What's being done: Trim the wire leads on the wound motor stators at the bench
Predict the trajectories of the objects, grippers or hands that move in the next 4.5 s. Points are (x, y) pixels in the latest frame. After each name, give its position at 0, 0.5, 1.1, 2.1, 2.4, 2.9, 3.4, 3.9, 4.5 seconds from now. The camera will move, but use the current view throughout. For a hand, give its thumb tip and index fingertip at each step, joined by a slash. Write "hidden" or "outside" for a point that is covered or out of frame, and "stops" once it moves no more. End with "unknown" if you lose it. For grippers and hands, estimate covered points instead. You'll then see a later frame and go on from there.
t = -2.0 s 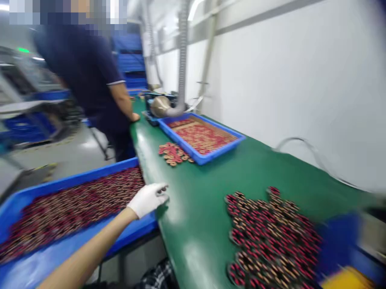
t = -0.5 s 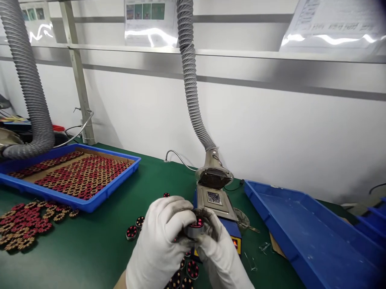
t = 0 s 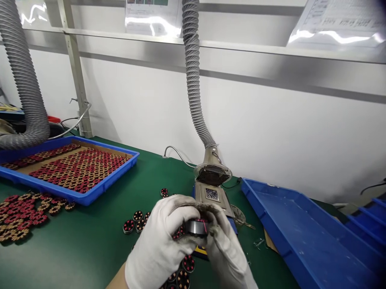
wound motor stator with red coils: (196, 226) (202, 234) (196, 221) (185, 224) (187, 225) (184, 227) (195, 221) (193, 227) (194, 232)
left hand: (198, 230)/(201, 216) (195, 231)/(204, 224) (197, 231)/(201, 214) (180, 218)/(185, 216) (187, 229)/(196, 214) (180, 225)/(189, 218) (189, 232)/(196, 216) (174, 227)/(188, 226) (179, 226)/(187, 230)
right hand: (214, 228)/(207, 207) (227, 215)/(219, 214) (203, 222)/(199, 207) (195, 226)/(188, 211) (196, 221)/(190, 208) (193, 224)/(189, 209) (205, 217)/(197, 213) (204, 227)/(196, 211) (204, 233)/(196, 211)

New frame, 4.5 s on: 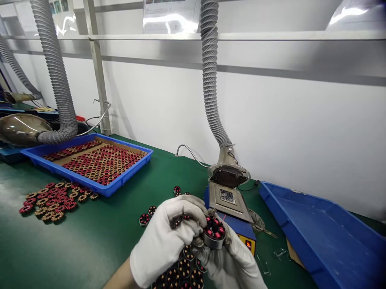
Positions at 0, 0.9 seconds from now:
wound motor stator with red coils: (214, 234) (207, 236)
left hand: (198, 226)/(207, 231) (212, 219)/(216, 207)
right hand: (226, 236)/(215, 213) (203, 238)/(216, 227)

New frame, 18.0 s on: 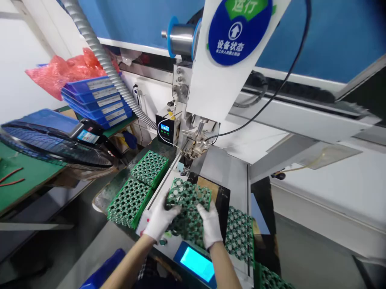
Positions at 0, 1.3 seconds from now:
green fixture tray with circuit boards: (188, 209) (206, 202)
right hand: (199, 203)/(205, 192) (226, 195)/(230, 192)

